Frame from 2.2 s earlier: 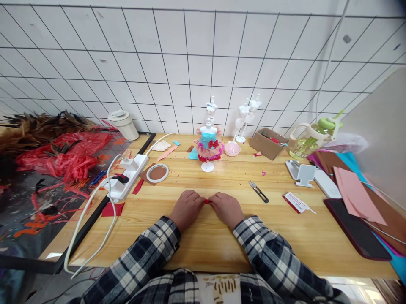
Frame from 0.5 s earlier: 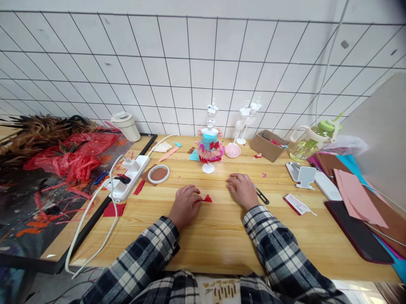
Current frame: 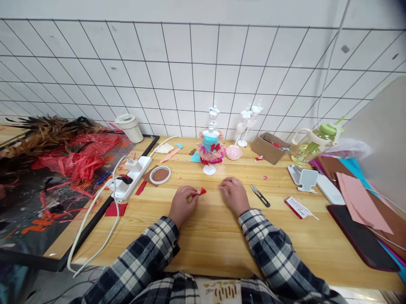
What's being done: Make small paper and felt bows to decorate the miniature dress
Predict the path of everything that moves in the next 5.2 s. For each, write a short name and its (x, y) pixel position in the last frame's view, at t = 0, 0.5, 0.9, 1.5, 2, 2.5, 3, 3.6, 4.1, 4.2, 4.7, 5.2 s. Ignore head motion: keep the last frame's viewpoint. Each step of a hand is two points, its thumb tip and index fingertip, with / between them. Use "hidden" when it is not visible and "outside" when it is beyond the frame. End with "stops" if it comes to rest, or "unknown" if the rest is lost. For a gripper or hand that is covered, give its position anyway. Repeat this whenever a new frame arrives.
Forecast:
small red bow: (200, 193) (202, 190) (204, 189) (202, 191) (200, 192) (209, 212) (207, 196) (206, 191) (210, 211) (209, 219) (213, 221) (207, 209)
left hand: (198, 195)/(199, 195) (199, 194)/(200, 195) (200, 195)/(202, 195) (201, 195)/(201, 197) (197, 193)/(198, 195) (204, 211)/(205, 214) (204, 199)/(203, 204) (207, 194)/(204, 196) (208, 210)/(206, 213) (205, 218)/(204, 220) (209, 220)/(212, 223) (203, 209)/(202, 213)
right hand: (221, 188)/(219, 188) (202, 194)/(204, 194) (202, 193)/(202, 194) (202, 195)/(202, 196) (201, 200)/(201, 199) (209, 206)/(206, 206) (209, 200)/(209, 202) (207, 197)/(205, 197) (207, 208)/(206, 208) (207, 214)/(205, 213) (209, 213)/(204, 215) (214, 193)/(208, 186)

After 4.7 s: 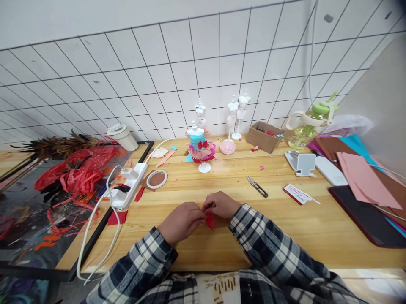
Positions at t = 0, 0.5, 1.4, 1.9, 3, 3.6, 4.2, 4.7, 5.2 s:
small red bow: (209, 220) (203, 208) (199, 205) (197, 210) (201, 205) (196, 215) (197, 212) (196, 214) (190, 208)
left hand: (204, 219)/(208, 222) (198, 209)/(198, 212) (199, 205)/(200, 207) (197, 208)/(200, 206) (200, 210)/(203, 206) (197, 209)/(198, 214) (196, 209)/(198, 201) (193, 204)/(200, 209) (191, 206)/(187, 206)
right hand: (205, 212)/(201, 214) (206, 192)/(201, 185) (201, 205)/(202, 205) (202, 205)/(199, 208) (201, 208)/(202, 208) (197, 214)/(193, 203) (198, 208)/(197, 208) (199, 207)/(197, 210) (199, 209)/(194, 202)

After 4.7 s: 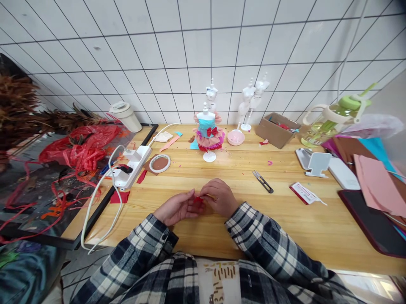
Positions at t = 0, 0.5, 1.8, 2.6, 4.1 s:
small red bow: (198, 201) (192, 195) (197, 198) (196, 198) (195, 190)
left hand: (196, 191)/(202, 196) (193, 193)/(189, 192) (198, 195)/(194, 189) (197, 195)/(199, 192) (200, 196)/(200, 192)
right hand: (201, 195)/(199, 197) (202, 197)/(197, 189) (202, 196)/(200, 188) (202, 195)/(203, 195) (202, 192)/(201, 192)

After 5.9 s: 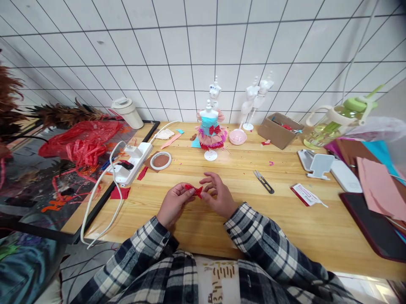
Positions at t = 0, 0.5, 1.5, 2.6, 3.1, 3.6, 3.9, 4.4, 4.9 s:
left hand: (195, 191)/(193, 189) (195, 193)/(197, 185) (200, 198)/(195, 193) (200, 194)/(200, 195) (193, 194)/(195, 193) (195, 198)/(199, 198) (195, 198)/(200, 198) (196, 195)/(197, 193) (199, 190)/(198, 193)
right hand: (202, 193)/(203, 177) (201, 193)/(202, 192) (203, 192)/(201, 189) (200, 192)/(201, 191) (202, 193)/(200, 191) (202, 198)/(201, 198) (203, 198)/(198, 193) (200, 194)/(200, 192) (199, 195)/(200, 179)

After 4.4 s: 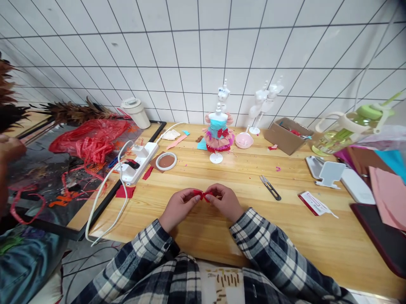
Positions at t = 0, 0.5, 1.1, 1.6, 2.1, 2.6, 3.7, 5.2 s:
small red bow: (202, 194) (203, 193) (206, 190) (215, 185) (213, 185) (210, 179) stops
black thread snips: (271, 188) (271, 188) (271, 188) (271, 188) (271, 188) (264, 182) (221, 184) (228, 183)
left hand: (202, 198)/(202, 196) (205, 193)/(203, 196) (204, 194)/(204, 178) (216, 185)/(215, 187) (215, 185)/(216, 187) (213, 177)/(211, 178) (217, 179)/(215, 180) (220, 185)/(220, 182)
right hand: (206, 197)/(206, 195) (205, 198)/(206, 182) (212, 191)/(209, 190) (216, 184)/(215, 182) (216, 184)/(215, 184) (265, 182)/(274, 182) (220, 181)/(220, 185) (218, 183)/(218, 178)

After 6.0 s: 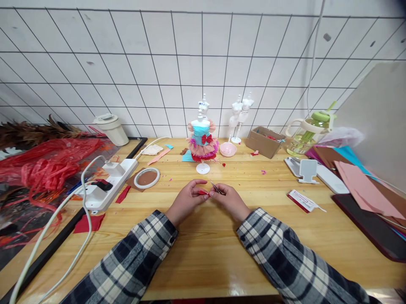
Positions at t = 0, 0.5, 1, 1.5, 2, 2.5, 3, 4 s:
left hand: (211, 196)/(206, 184) (212, 198)/(208, 182) (209, 194)/(205, 182) (205, 191)/(205, 181) (208, 191)/(200, 181) (209, 195)/(202, 186) (212, 200)/(211, 205) (207, 192)/(205, 196)
right hand: (208, 193)/(210, 195) (208, 193)/(210, 196) (209, 191)/(211, 195) (211, 189)/(213, 192) (210, 191)/(208, 184) (212, 188)/(215, 188) (206, 204)/(203, 190) (213, 185)/(211, 190)

